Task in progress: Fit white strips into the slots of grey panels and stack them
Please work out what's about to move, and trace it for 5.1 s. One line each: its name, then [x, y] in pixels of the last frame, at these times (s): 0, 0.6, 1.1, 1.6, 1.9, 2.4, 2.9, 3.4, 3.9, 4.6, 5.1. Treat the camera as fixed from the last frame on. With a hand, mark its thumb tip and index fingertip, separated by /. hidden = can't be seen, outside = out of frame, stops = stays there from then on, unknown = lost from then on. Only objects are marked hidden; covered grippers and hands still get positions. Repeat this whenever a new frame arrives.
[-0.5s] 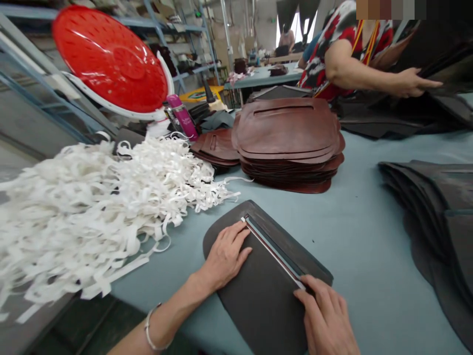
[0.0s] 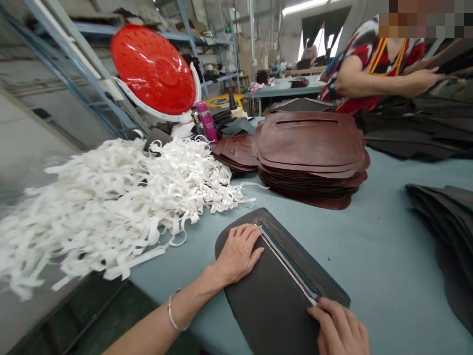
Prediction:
grey slotted panel: [275, 288] [264, 272] [273, 307] stops
narrow white strip: [287, 264] [265, 264] stops
long white strip: [144, 257] [148, 254] [142, 257] [172, 247] [205, 238] [206, 257] [245, 239] [255, 272] [296, 276] [316, 295] [328, 295]
left hand: [261, 250]/[264, 235] [150, 263]/[154, 252] [137, 271]/[147, 258] [151, 250]/[152, 246] [152, 245]/[153, 240] [261, 276]/[266, 261] [211, 204]/[209, 202] [227, 213]/[229, 196] [248, 252]/[246, 256] [248, 257]/[240, 259] [253, 260]/[246, 269]
right hand: [326, 323]/[313, 309] [218, 274]/[209, 270] [159, 256]/[151, 250] [195, 241]/[198, 250] [250, 236]/[259, 244] [283, 262]/[286, 272] [317, 285]/[321, 298] [322, 296]/[323, 310] [374, 312]/[375, 326] [435, 346]/outside [452, 352]/[466, 344]

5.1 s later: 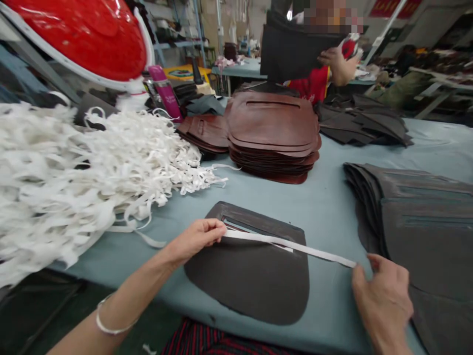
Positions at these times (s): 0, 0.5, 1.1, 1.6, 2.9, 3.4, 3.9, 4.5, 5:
long white strip: [288, 245] [255, 247] [259, 222] [258, 220] hidden hidden [251, 230] [263, 255] [267, 246]
left hand: [228, 229]/[222, 238] [240, 232]/[233, 241] [222, 207]/[221, 212] [223, 205]/[217, 211] unknown
right hand: [357, 261]/[364, 256] [264, 249]/[264, 259] [296, 234]/[295, 241] [302, 233]/[299, 240] unknown

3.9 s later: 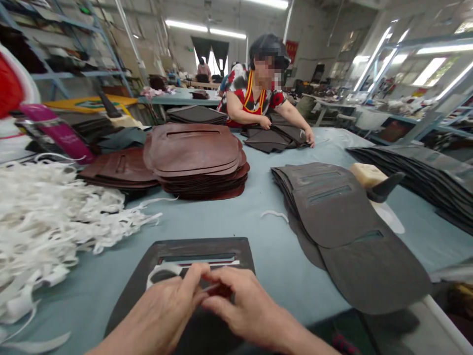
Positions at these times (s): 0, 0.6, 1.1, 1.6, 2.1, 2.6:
long white strip: [169, 267] [203, 284] [210, 272] [209, 269] stops
left hand: [201, 294]/[207, 284] [161, 288]/[163, 299] [154, 284]/[152, 294] [153, 281]/[152, 289] [159, 278]/[152, 292] [159, 278]/[152, 291]
right hand: [211, 295]/[207, 286] [241, 271]/[241, 281] [248, 261]/[254, 265] [246, 256]/[254, 264] [251, 254]/[254, 262] [252, 254]/[255, 262]

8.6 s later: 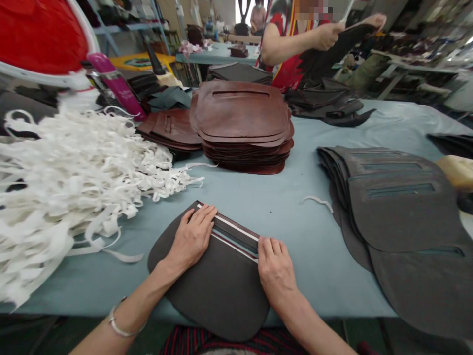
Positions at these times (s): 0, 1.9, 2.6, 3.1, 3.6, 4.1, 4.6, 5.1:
grey slotted panel: [218, 274] [211, 274] [232, 248] [226, 226] stops
long white strip: [233, 224] [225, 256] stops
white strip: hidden [187, 182] [187, 182] [191, 188] [221, 218] [237, 231] [233, 242] [229, 225]
left hand: [212, 224]/[220, 211] outside [218, 227]/[224, 222] [191, 198]/[195, 198] [218, 219]/[215, 221] [231, 231]/[227, 238] [213, 247]/[210, 257] [201, 216]/[204, 220]
right hand: [264, 251]/[259, 238] [236, 241]/[229, 239] unknown

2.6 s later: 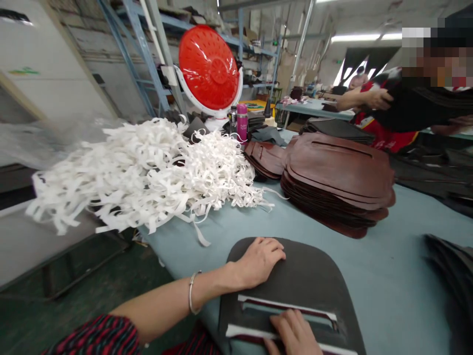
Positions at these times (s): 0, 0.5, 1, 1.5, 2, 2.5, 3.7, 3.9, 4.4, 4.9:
grey slotted panel: [292, 296] [292, 267] stops
white strip: [263, 204] [267, 211] [285, 254] [308, 282] [292, 289] [290, 267] [279, 288] stops
left hand: [277, 261]/[285, 260] [263, 219]/[265, 221] [282, 253]/[278, 253] [302, 278]/[291, 281] [272, 280]/[262, 288] [267, 241]/[265, 245] [243, 253]/[241, 257] [242, 253]/[240, 257] [244, 252]/[243, 252] [232, 273]/[259, 269]

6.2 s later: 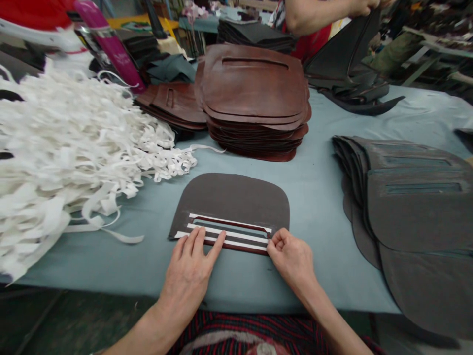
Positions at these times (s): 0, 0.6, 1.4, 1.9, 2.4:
white strip: [230, 234] [224, 216] [221, 216] [241, 228] [229, 224]
left hand: [202, 254]/[223, 232] [215, 231]/[218, 213] [198, 220]/[197, 207] [193, 219]/[197, 199] [195, 219]/[202, 202]
right hand: [275, 243]/[276, 248] [253, 235]/[244, 228] [244, 219]/[248, 223] [200, 210]/[196, 204] [263, 250]/[255, 236]

